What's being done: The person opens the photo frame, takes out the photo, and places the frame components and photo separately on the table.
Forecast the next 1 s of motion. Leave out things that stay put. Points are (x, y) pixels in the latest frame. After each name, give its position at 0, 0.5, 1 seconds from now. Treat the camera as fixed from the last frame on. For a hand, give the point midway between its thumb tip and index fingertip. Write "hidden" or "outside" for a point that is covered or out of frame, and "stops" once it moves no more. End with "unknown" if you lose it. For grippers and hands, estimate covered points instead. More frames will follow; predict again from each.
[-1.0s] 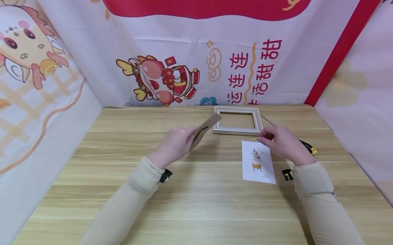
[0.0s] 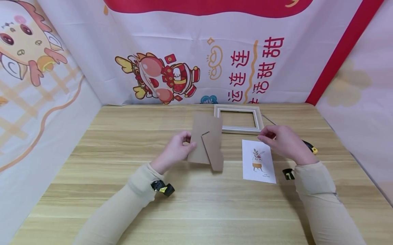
brown cardboard frame backing with stand: (206, 140) (207, 148) (206, 154)
left hand: (193, 142) (195, 151) (194, 158)

